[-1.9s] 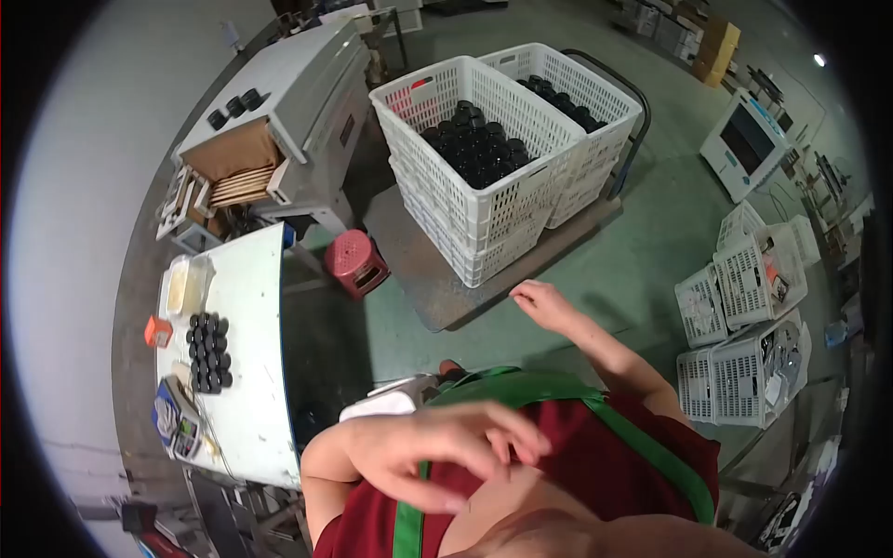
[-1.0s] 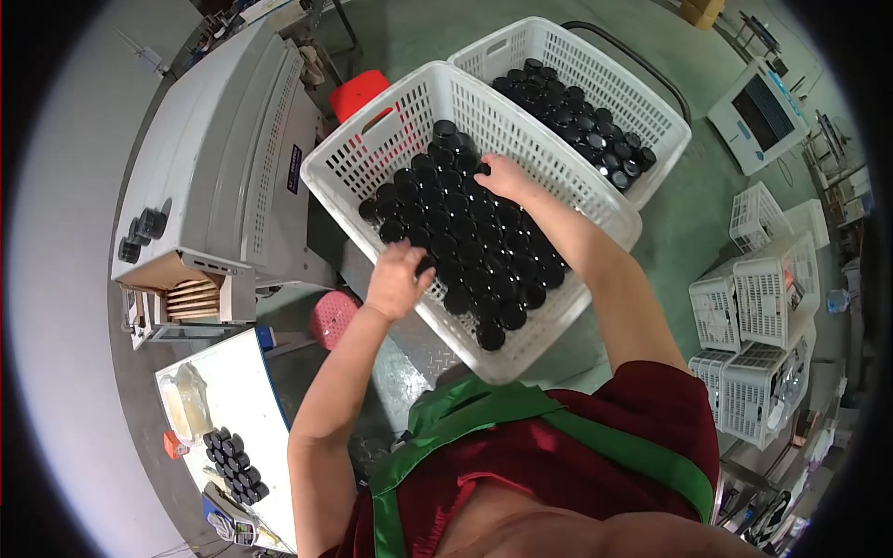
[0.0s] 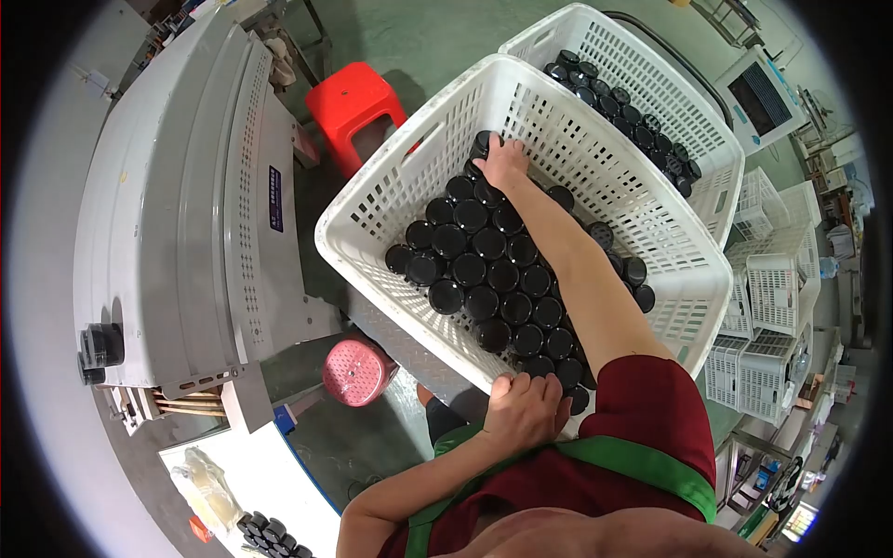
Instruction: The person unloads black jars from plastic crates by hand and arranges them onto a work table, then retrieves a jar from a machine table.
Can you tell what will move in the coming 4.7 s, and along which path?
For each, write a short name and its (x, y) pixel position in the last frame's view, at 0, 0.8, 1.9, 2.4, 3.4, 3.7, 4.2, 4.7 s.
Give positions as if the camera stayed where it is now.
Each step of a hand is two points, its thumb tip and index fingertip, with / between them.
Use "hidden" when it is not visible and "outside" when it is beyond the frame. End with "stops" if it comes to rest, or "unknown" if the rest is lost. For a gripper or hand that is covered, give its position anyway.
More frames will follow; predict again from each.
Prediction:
first pair of black jars: hidden hidden (425, 240) (428, 238) (320, 544) (307, 551) (268, 521) (247, 511)
second pair of black jars: (487, 145) (511, 157) (535, 255) (534, 259) (466, 423) (283, 515) (248, 495) (232, 491)
left hand: (563, 401)/(551, 381) (556, 397)/(558, 367) (469, 238)/(433, 211) (464, 248)/(448, 218) (334, 547)/(287, 530) (306, 545)/(294, 550) (272, 516)/(262, 522) (247, 504)/(237, 510)
right hand: (477, 162)/(493, 135) (508, 171)/(507, 138) (527, 287)/(520, 256) (523, 285)/(520, 246) (458, 459)/(404, 391) (291, 526)/(257, 509) (258, 504)/(238, 496) (237, 500)/(224, 489)

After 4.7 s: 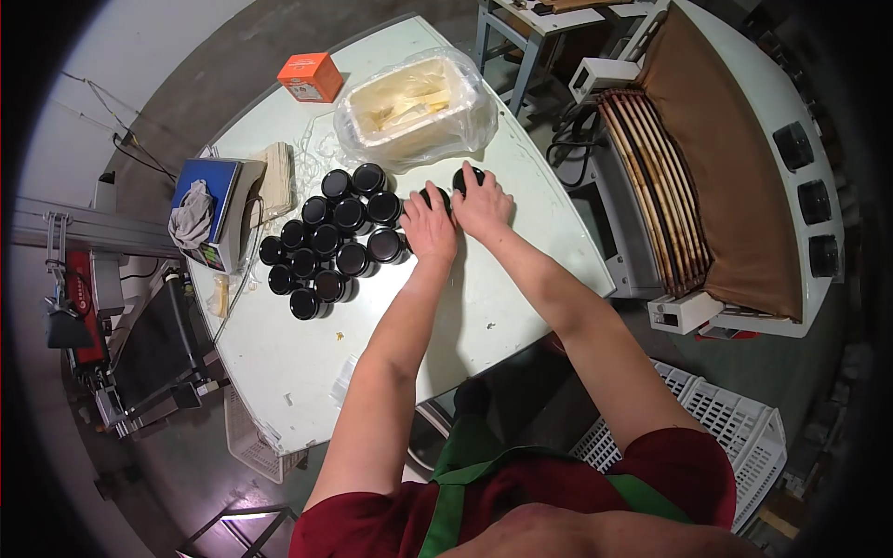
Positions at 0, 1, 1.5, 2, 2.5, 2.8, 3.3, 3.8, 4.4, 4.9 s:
third pair of black jars: hidden hidden (732, 436) (732, 436) (734, 433) (735, 434) (734, 432) (731, 430) (730, 436) (753, 464)
left hand: (448, 210)/(427, 184) (678, 389)/(694, 352) (734, 475)/(745, 471) (718, 450)/(728, 450) (729, 440)/(736, 439) (733, 439)/(739, 439) (738, 435)/(741, 431) (726, 440)/(740, 430) (721, 445)/(736, 441) (746, 476)/(763, 466)
right hand: (458, 194)/(468, 166) (716, 445)/(727, 432) (724, 477)/(732, 473) (707, 467)/(724, 457) (711, 456)/(726, 450) (716, 449)/(731, 442) (722, 451)/(734, 443) (715, 485)/(732, 478) (687, 494)/(705, 484) (704, 492)/(714, 487)

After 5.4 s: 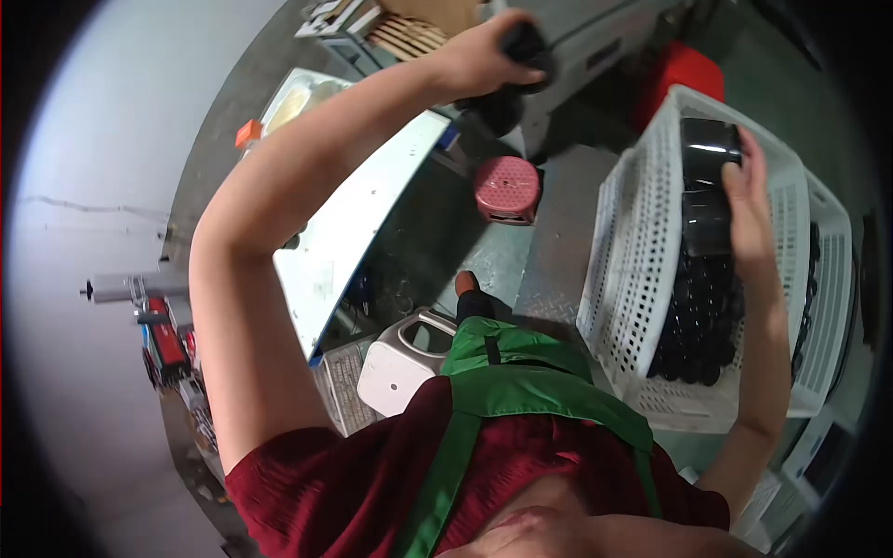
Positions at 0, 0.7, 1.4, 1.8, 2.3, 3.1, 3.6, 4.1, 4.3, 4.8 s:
third pair of black jars: (512, 77) (327, 186) (321, 176) hidden hidden hidden hidden hidden hidden hidden
fourth pair of black jars: (709, 186) (361, 166) (343, 154) hidden hidden hidden hidden hidden hidden hidden
sixth pair of black jars: hidden hidden hidden hidden hidden (687, 213) (736, 233) (724, 243) (717, 223) (705, 229)
left hand: (538, 78)/(532, 28) (330, 189)/(317, 171) (328, 167)/(313, 157) (327, 166)/(313, 157) (536, 144)/(553, 114) (663, 215)/(677, 192) (684, 227)/(677, 187) (676, 213)/(678, 190) (659, 212)/(659, 191) (650, 205)/(656, 201)
right hand: (728, 160)/(729, 125) (332, 166)/(341, 143) (316, 151)/(331, 135) (306, 152)/(316, 140) (757, 201)/(769, 193) (686, 228)/(690, 198) (748, 224)/(740, 220) (720, 252)/(718, 245) (703, 222)/(705, 218) (689, 235)/(695, 229)

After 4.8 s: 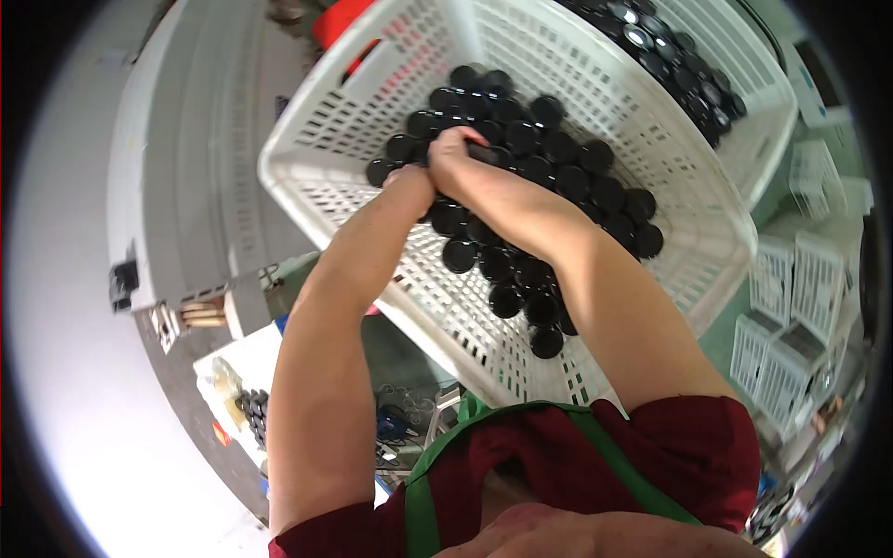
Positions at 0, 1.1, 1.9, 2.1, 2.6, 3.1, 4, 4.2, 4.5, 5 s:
fifth pair of black jars: (414, 181) (302, 459) (296, 443) stops
sixth pair of black jars: (474, 152) (273, 430) (274, 408) (272, 408) (279, 413) stops
seventh pair of black jars: hidden hidden hidden hidden hidden hidden (494, 161) (491, 161) (471, 158) (468, 154)
eighth pair of black jars: hidden hidden hidden hidden hidden hidden (528, 112) (528, 112) (502, 113) (497, 108)
left hand: (413, 211)/(418, 193) (308, 462)/(298, 461) (302, 442)/(288, 442) (302, 442)/(287, 449) (315, 435)/(306, 435) (298, 424)/(288, 415) (494, 181)/(492, 138) (502, 181)/(485, 136) (489, 177)/(465, 129) (479, 170)/(475, 126)
right hand: (469, 181)/(469, 164) (277, 447)/(259, 430) (285, 423)/(281, 417) (279, 424)/(270, 419) (292, 425)/(283, 424) (241, 452)/(223, 455) (529, 162)/(512, 120) (517, 153)/(510, 115) (493, 141)/(483, 101) (485, 131)/(483, 95)

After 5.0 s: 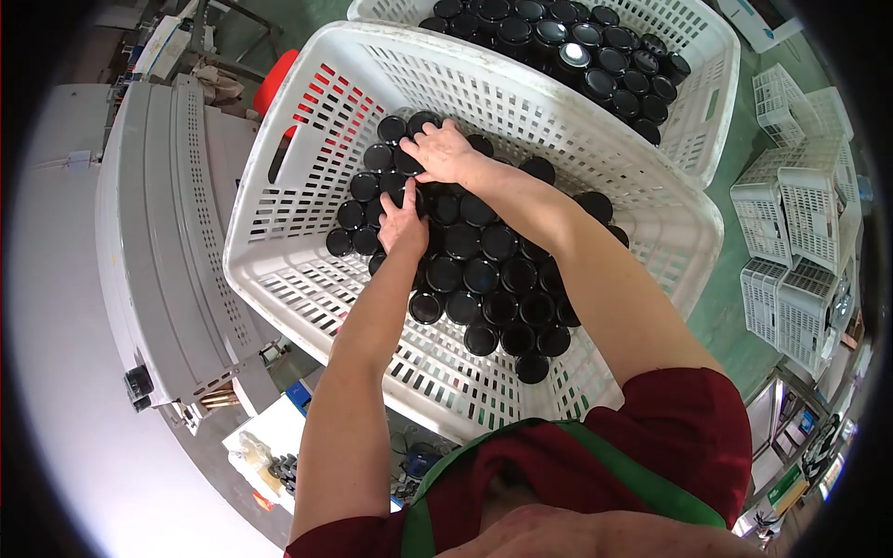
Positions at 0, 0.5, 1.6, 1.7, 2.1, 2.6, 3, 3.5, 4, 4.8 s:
seventh pair of black jars: (410, 208) (414, 203) (332, 516) (345, 518) (351, 518) (369, 535) (357, 529) (362, 517) hidden hidden
eighth pair of black jars: (424, 155) (440, 160) (315, 504) (319, 504) (331, 487) (333, 487) (329, 499) stops
left hand: (424, 220)/(409, 179) (426, 208)/(409, 175) (329, 516)/(315, 520) (340, 518)/(330, 523) (346, 519)/(350, 527) (364, 534)/(364, 542) (352, 528)/(347, 535) (351, 520)/(347, 523) (289, 509)/(270, 507) (419, 328)/(404, 265)
right hand: (421, 180)/(410, 144) (420, 178)/(431, 119) (318, 517)/(290, 502) (323, 516)/(298, 502) (343, 497)/(322, 493) (343, 497)/(325, 499) (339, 506)/(323, 511) (351, 510)/(331, 506) (305, 511)/(277, 510) (462, 280)/(432, 259)

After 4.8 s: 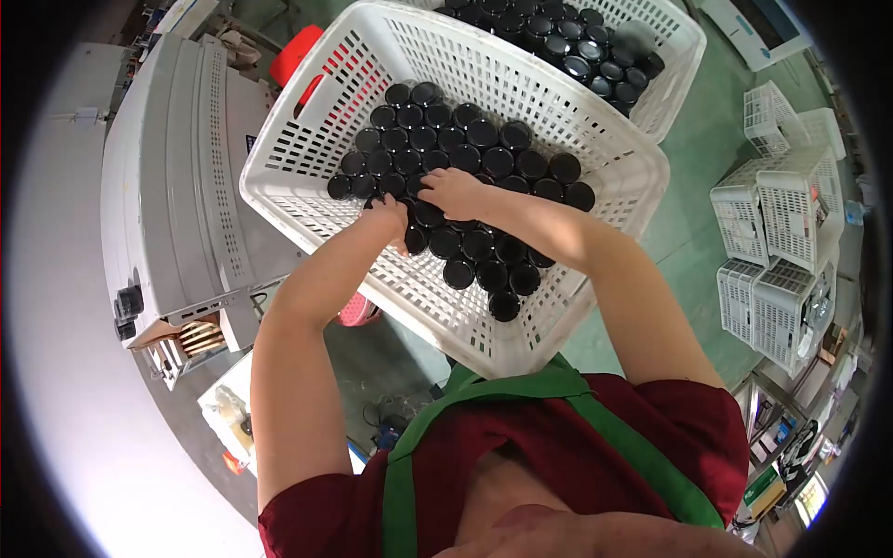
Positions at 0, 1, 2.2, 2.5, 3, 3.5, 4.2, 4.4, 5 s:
ninth pair of black jars: (405, 230) (396, 187) (401, 181) (382, 133) (263, 445) (337, 511) (335, 501) (333, 499) (334, 488)
tenth pair of black jars: (431, 199) (429, 153) (425, 143) (435, 160) (285, 432) (306, 488) (320, 485) (318, 487) (304, 482)
left hand: (404, 257)/(396, 204) (425, 198)/(393, 178) (438, 200)/(429, 180) (410, 147)/(371, 120) (262, 442)/(248, 443) (326, 507)/(336, 516) (324, 497)/(338, 507) (322, 494)/(335, 505) (318, 490)/(323, 481)
right hand: (447, 217)/(422, 196) (422, 175)/(404, 148) (407, 128)/(415, 103) (420, 132)/(409, 99) (255, 447)/(247, 417) (311, 488)/(295, 481) (331, 480)/(322, 489) (328, 481)/(320, 489) (337, 476)/(331, 479)

